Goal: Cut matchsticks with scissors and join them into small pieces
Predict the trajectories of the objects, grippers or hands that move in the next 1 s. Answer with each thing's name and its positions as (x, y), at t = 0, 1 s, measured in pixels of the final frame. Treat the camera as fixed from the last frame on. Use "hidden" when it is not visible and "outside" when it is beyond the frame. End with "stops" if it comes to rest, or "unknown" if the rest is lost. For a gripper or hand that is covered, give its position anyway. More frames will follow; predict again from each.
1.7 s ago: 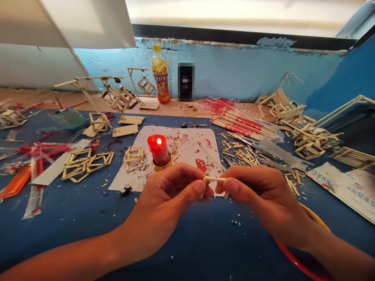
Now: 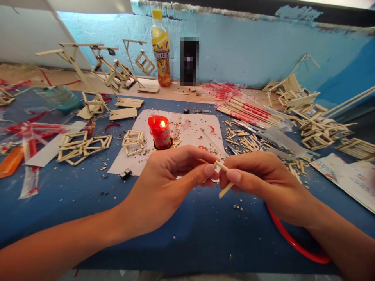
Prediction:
longer wooden stick piece: (226, 189) (234, 191)

